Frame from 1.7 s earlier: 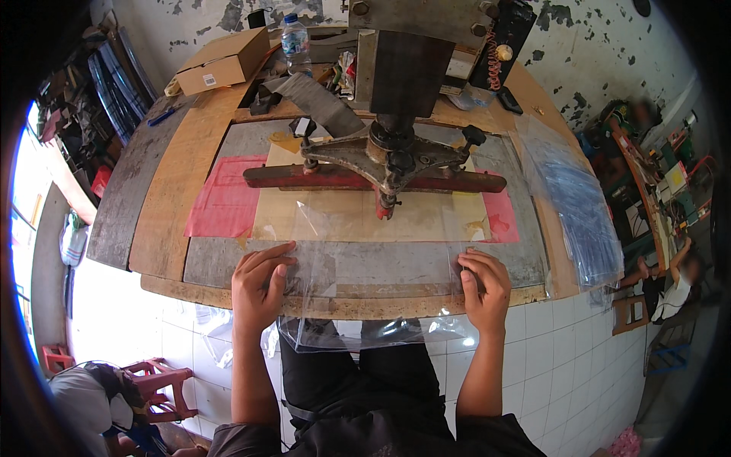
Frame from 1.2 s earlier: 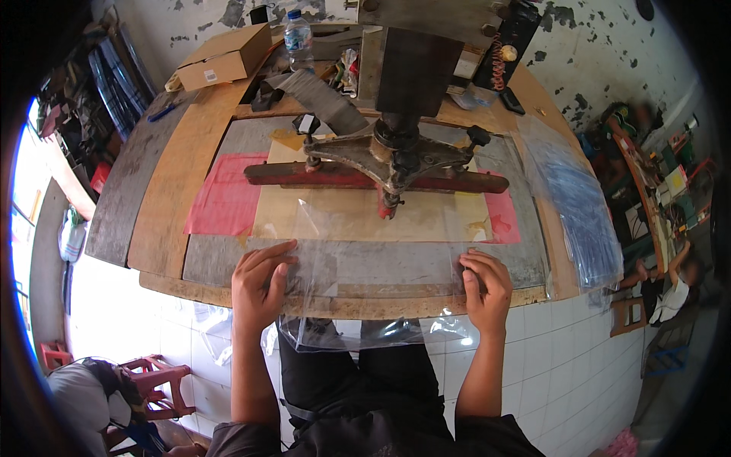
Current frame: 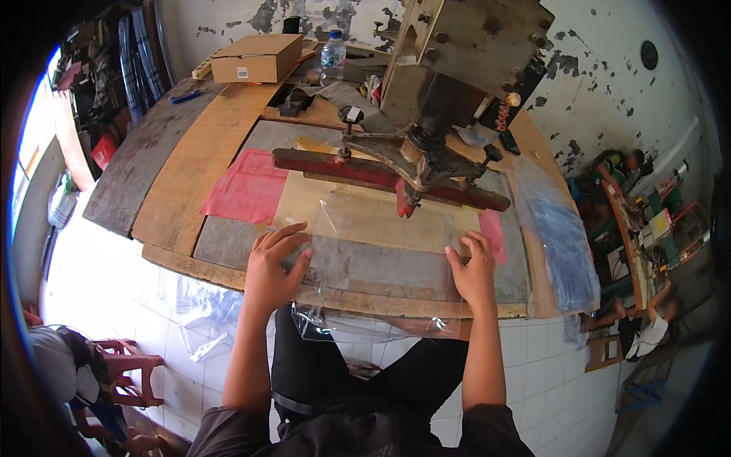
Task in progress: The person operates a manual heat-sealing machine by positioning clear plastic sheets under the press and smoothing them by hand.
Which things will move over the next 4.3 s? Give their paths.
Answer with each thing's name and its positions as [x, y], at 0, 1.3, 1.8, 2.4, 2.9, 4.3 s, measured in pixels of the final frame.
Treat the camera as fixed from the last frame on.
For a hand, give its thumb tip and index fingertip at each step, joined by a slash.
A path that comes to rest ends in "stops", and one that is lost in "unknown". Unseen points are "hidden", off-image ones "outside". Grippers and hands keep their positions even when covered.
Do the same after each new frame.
clear plastic bag: [386, 276] [407, 307] [398, 303] [398, 302] [403, 303] [403, 318]
left hand: [306, 254]/[306, 240] [338, 255]/[326, 214] [326, 254]/[320, 240] [328, 255]/[334, 232] [326, 259]/[326, 247] [403, 288]/[397, 299]
right hand: [448, 250]/[462, 239] [483, 306]/[497, 281] [479, 293]/[490, 262] [481, 291]/[491, 262] [479, 300]/[495, 270] [463, 319]/[471, 285]

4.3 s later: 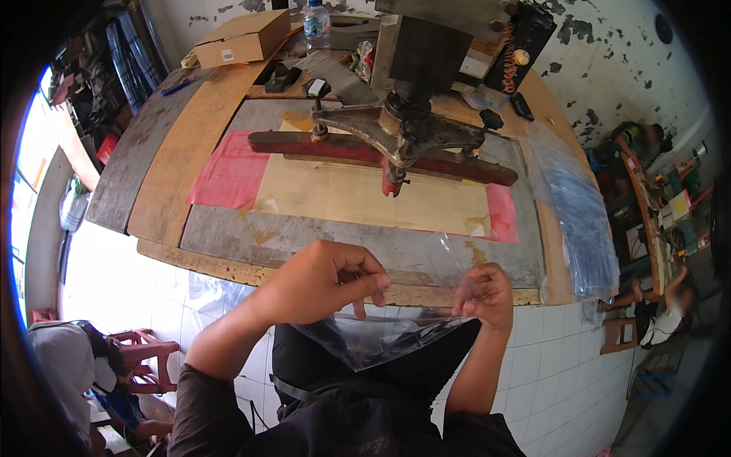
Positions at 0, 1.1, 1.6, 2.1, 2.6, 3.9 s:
clear plastic bag: [391, 308] [385, 309] [385, 305] [384, 310] [385, 312] [343, 342]
left hand: [383, 279]/[379, 291] [364, 265]/[372, 274] [392, 267]/[390, 257] [399, 263]/[399, 268] [400, 264]/[399, 272] [292, 315]/[289, 243]
right hand: [462, 309]/[472, 271] [467, 307]/[475, 270] [462, 310]/[469, 275] [457, 313]/[460, 282] [457, 312]/[459, 281] [441, 278]/[456, 247]

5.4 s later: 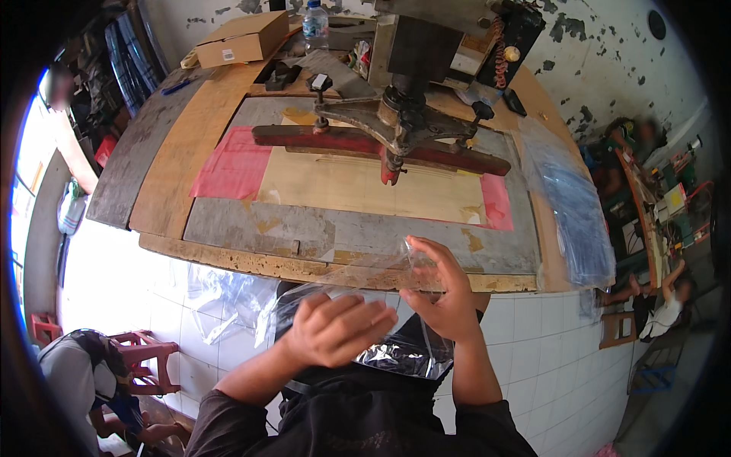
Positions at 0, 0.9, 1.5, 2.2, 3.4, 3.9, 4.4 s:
clear plastic bag: [363, 308] [345, 311] [348, 307] [358, 309] [373, 321] [395, 285] [387, 283]
left hand: [374, 316]/[387, 312] [384, 307]/[386, 282] [373, 312]/[383, 277] [388, 315]/[391, 303] [355, 305]/[355, 289] [307, 223]/[298, 220] [309, 231]/[297, 224]
right hand: [405, 292]/[414, 240] [378, 330]/[394, 265] [371, 341]/[408, 259] [381, 325]/[393, 272] [429, 276]/[431, 261] [493, 226]/[488, 226] [477, 229]/[471, 231]

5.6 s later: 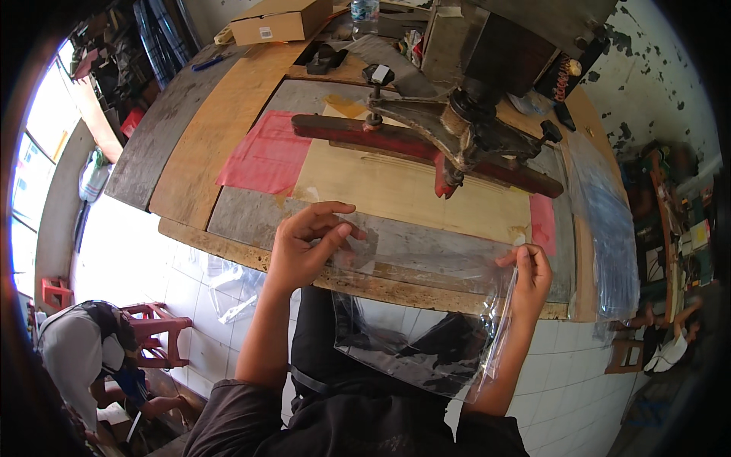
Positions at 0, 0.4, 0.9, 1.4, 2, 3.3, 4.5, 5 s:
left hand: [347, 229]/[347, 207] [349, 228]/[347, 208] [349, 227]/[346, 206] [339, 216]/[335, 197] stops
right hand: [523, 248]/[514, 252] [525, 248]/[515, 253] [524, 248]/[515, 254] [519, 253]/[512, 253] [515, 256]/[510, 250] [515, 264]/[519, 262] [521, 256]/[547, 258] [527, 260]/[543, 260]

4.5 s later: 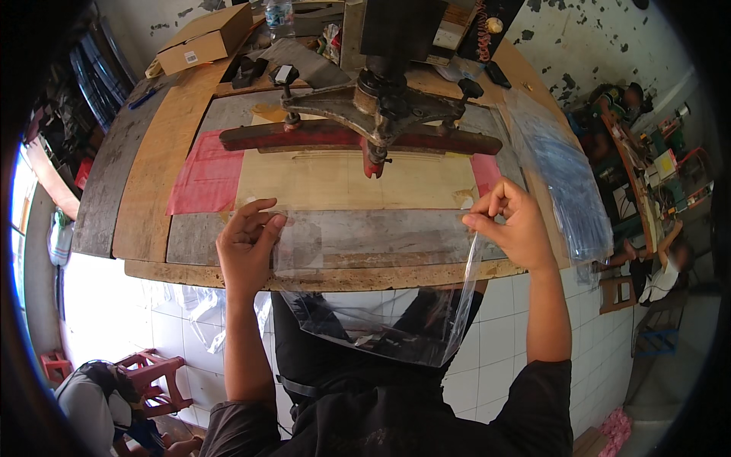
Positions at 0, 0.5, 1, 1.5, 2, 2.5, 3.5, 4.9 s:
clear plastic bag: [372, 286] [374, 285] [375, 289] [377, 291] [377, 290] [375, 291] [372, 300] [376, 249]
left hand: [279, 217]/[272, 200] [279, 217]/[271, 200] [284, 222]/[277, 206] [286, 226]/[284, 220] [284, 225]/[285, 220] [283, 227]/[283, 222] [279, 292]/[279, 292] [289, 177]/[286, 167]
right hand: [468, 218]/[497, 213] [476, 220]/[492, 216] [478, 223]/[489, 211] [472, 231]/[468, 225] [469, 227]/[469, 224] [471, 225]/[472, 221] [465, 269]/[463, 268] [437, 174]/[443, 173]

